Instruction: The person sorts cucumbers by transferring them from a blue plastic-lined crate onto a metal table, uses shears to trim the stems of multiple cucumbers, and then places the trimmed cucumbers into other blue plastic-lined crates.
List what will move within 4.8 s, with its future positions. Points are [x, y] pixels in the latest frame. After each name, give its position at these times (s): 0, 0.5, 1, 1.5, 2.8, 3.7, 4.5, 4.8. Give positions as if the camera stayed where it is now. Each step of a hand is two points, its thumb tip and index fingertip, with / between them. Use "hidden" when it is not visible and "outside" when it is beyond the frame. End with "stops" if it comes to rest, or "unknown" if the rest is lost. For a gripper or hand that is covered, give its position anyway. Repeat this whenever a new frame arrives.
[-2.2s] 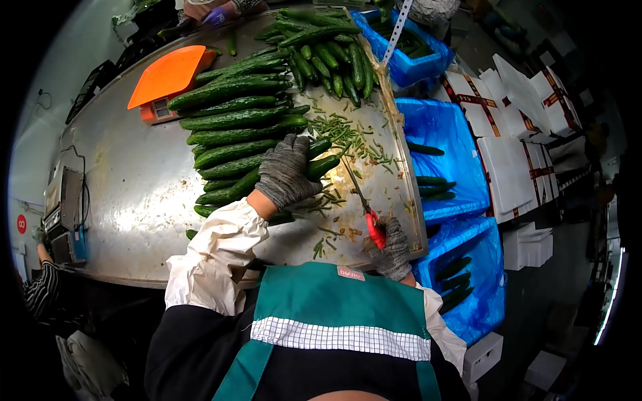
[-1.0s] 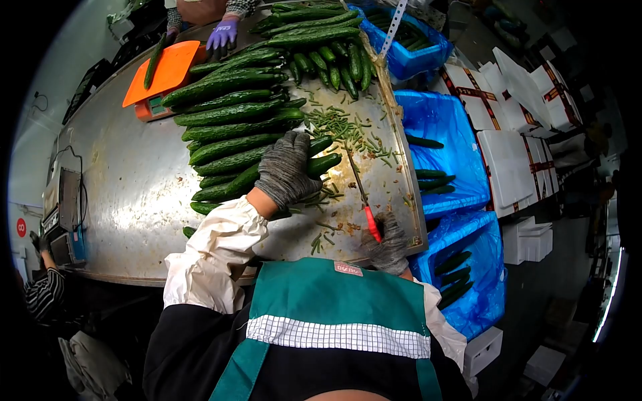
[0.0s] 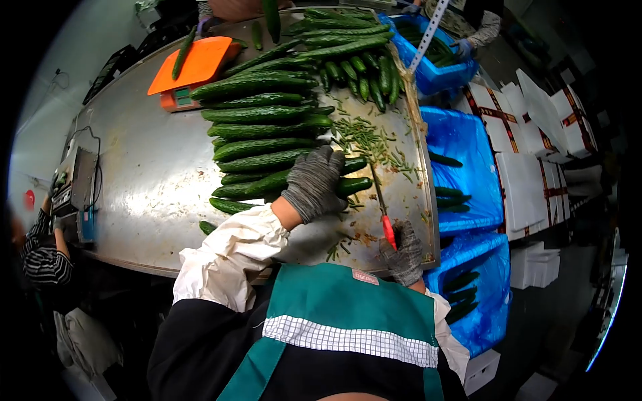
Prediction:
red-handled shears: [383, 213] [395, 210] [400, 210] [395, 202] [397, 227] [389, 228] [374, 228] [373, 225]
pair of long cucumbers: [299, 180] [241, 50] [274, 64] [245, 68] [250, 85] stops
pair of slender cucumbers: [227, 211] [227, 211] [227, 211] [227, 211] [257, 238] [307, 218] stops
left hand: [341, 199]/[338, 156] [284, 70]/[288, 33] [288, 76]/[292, 56] [298, 71]/[288, 51] [268, 240]/[270, 228] [330, 222]/[323, 197] [333, 224]/[325, 203] [332, 225]/[325, 204]
right hand: [381, 240]/[391, 230] [388, 236]/[398, 231] [391, 234]/[400, 230] [390, 228]/[399, 224] [393, 247]/[400, 238] [385, 250]/[398, 240] [376, 245]/[383, 244] [376, 244]/[384, 242]

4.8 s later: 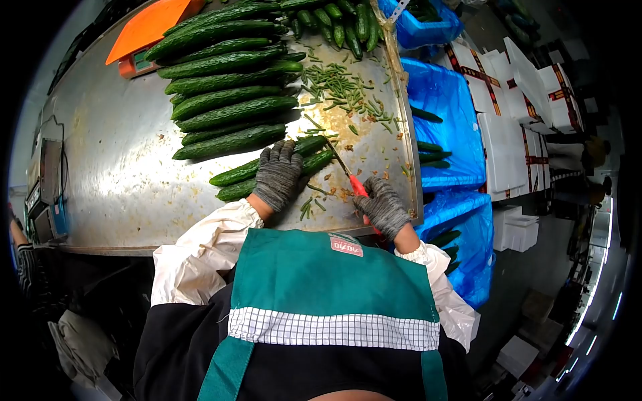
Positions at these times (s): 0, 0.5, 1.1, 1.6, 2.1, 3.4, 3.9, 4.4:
red-handled shears: [351, 178] [366, 192] [361, 186] [370, 182] [377, 179] [366, 166] stops
pair of slender cucumbers: [273, 168] [273, 169] [273, 168] [266, 170] [264, 169] [231, 168] [230, 168] [225, 156]
row of green cucumbers: [231, 96] [231, 96] [231, 96] [231, 96] [231, 96] [231, 96] [231, 96] [223, 82]
left hand: [304, 180]/[296, 156] [306, 178]/[297, 155] [305, 179]/[297, 155] [302, 181]/[292, 147] [290, 184]/[288, 140] [236, 189]/[228, 148] stops
right hand: [355, 199]/[363, 197] [371, 215]/[380, 211] [369, 210]/[379, 205] [374, 204]/[379, 199] [377, 205]/[380, 201] [365, 190]/[380, 176] [273, 185]/[270, 135] [238, 182]/[229, 140]

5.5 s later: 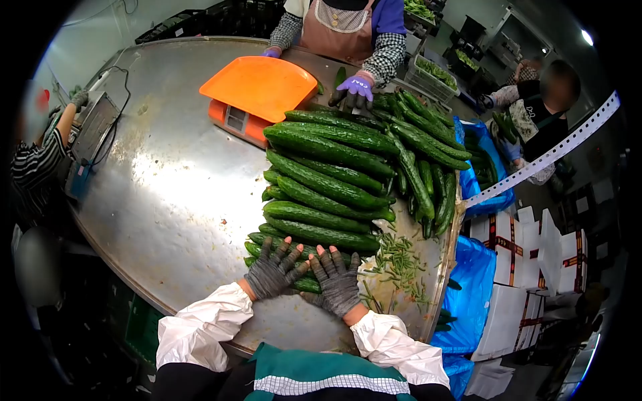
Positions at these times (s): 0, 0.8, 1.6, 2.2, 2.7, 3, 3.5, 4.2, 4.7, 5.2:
red-handled shears: [390, 330] [390, 330] [390, 330] [390, 330] [390, 330] [390, 330] [390, 330] [390, 330] [391, 326] [406, 352]
pair of slender cucumbers: [299, 276] [306, 285] hidden hidden hidden hidden hidden [331, 306] stops
pair of thick cucumbers: hidden hidden outside outside outside outside outside [381, 320] [366, 302] [370, 293]
right hand: [303, 295]/[313, 258] [337, 335]/[357, 307] outside outside outside outside outside [393, 376]/[413, 362] [385, 351]/[400, 336] [396, 379]/[410, 358]

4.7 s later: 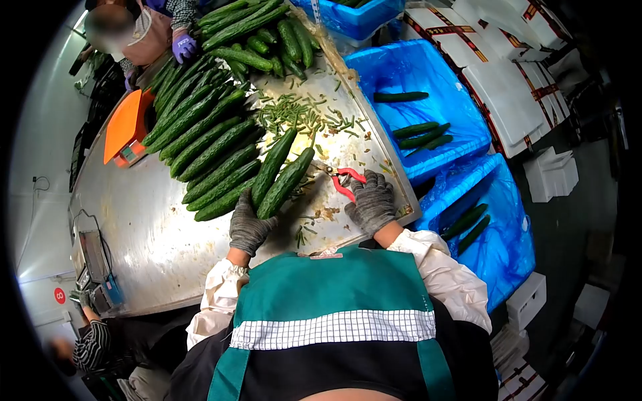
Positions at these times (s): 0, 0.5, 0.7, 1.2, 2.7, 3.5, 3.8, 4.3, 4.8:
red-handled shears: [339, 177] [366, 192] [359, 196] [356, 191] [355, 185] [344, 170] stops
pair of thick cucumbers: [279, 175] [269, 166] [272, 168] [275, 168] [283, 176] [225, 170] [224, 166] [215, 175] [215, 175]
left hand: [277, 216]/[251, 187] [253, 203]/[233, 170] [252, 203]/[234, 170] [253, 204]/[237, 168] [264, 213]/[247, 177] [208, 199]/[193, 168] [211, 196]/[195, 164] [187, 201]/[171, 194] [193, 209]/[186, 201]
right hand: [352, 206]/[355, 180] [371, 229]/[378, 196] [369, 233]/[373, 198] [368, 225]/[369, 195] [366, 217]/[366, 189] [357, 201]/[361, 170] [357, 196]/[361, 164] [352, 199]/[360, 163] [354, 199]/[365, 167]

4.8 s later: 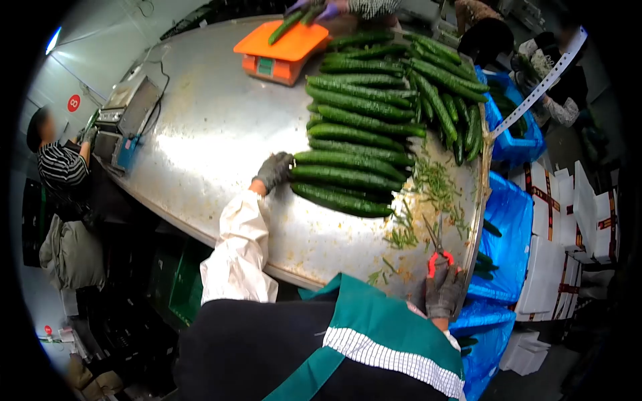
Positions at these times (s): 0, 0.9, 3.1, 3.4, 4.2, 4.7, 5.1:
red-handled shears: [438, 253] [438, 253] [456, 275] stops
green cucumber with stem: [455, 355] [455, 355] [455, 355] [455, 355] [457, 355] [464, 371] [473, 381]
left hand: [293, 173]/[292, 159] [276, 159]/[279, 164] [438, 309]/[461, 309] [453, 298]/[451, 294] [455, 339]/[460, 338] [458, 340]/[465, 339] [464, 345]/[470, 342]
right hand: [429, 279]/[454, 264] [432, 280]/[456, 267] [473, 342]/[470, 338] outside [443, 350]/[445, 358] [462, 369]/[454, 367] [465, 388]/[456, 374]

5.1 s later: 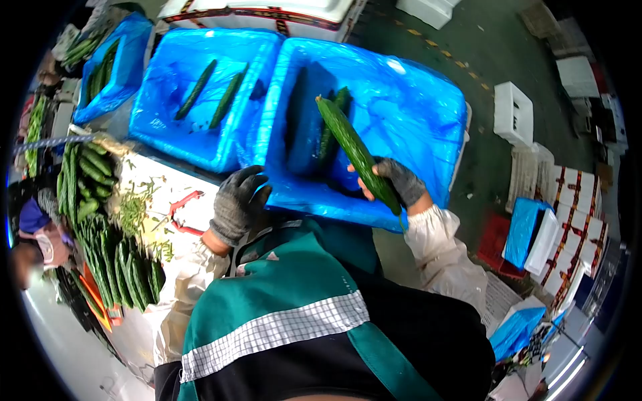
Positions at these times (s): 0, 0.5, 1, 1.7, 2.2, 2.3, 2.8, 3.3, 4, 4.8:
green cucumber with stem: [358, 155] [292, 222] [331, 222] [382, 198] [255, 149] [235, 151] [221, 168] [219, 179] [234, 169] [276, 171]
left hand: [267, 189]/[265, 177] [250, 164]/[264, 163] [303, 125]/[299, 121] [351, 217]/[381, 192] [257, 191]/[249, 172] [247, 195]/[240, 178] [234, 192]/[238, 189] [226, 185]/[239, 184] [241, 187]/[256, 185] [282, 196]/[288, 193]
right hand: [377, 167]/[351, 170] [340, 234]/[324, 216] [358, 244]/[347, 218] [382, 224]/[373, 214] [330, 115]/[341, 123] [325, 111]/[341, 120] [322, 108]/[334, 104] [332, 104]/[332, 113] [338, 105]/[329, 108] [341, 107]/[330, 112]

